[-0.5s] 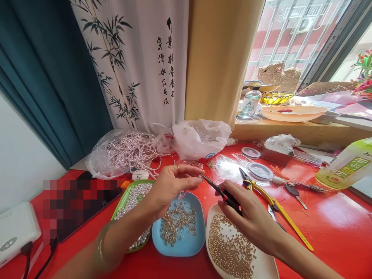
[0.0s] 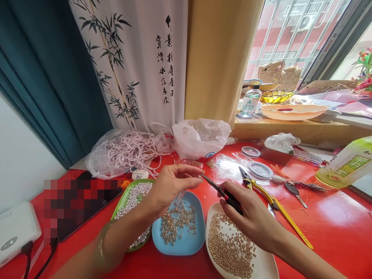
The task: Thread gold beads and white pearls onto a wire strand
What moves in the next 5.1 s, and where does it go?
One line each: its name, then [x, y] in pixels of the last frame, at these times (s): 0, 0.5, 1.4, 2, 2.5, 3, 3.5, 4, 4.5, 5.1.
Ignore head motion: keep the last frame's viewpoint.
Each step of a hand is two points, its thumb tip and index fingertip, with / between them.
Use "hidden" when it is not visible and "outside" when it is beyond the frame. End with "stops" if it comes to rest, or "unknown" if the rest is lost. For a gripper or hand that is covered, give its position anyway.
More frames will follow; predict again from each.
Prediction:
small black-handled pliers: [224, 195] [227, 194] [224, 195] [223, 185] [221, 189] [221, 189] [221, 189] [221, 189] hidden hidden
yellow and black long-nose pliers: [252, 183] [252, 183] [252, 183] [252, 183] [251, 185] [262, 173] [239, 179] [230, 184] [228, 193] [229, 196]
beaded wire strand: [181, 193] [182, 195] [193, 197] [195, 188] [196, 185] [196, 183] [192, 177] hidden hidden hidden
left hand: [203, 181]/[202, 173] [205, 183]/[203, 175] [203, 195]/[210, 179] [200, 183]/[201, 173] [200, 179]/[198, 172] [203, 179]/[200, 170] [199, 171]/[195, 165] [210, 187]/[208, 178] [216, 199]/[215, 187] [217, 202]/[219, 191]
right hand: [226, 201]/[227, 205] [229, 202]/[233, 207] [227, 204]/[232, 210] [221, 189]/[221, 185] [245, 194]/[258, 192] [265, 178]/[259, 179] [239, 199]/[229, 184] [240, 193]/[227, 184] [239, 194]/[227, 190] [240, 195]/[228, 192]

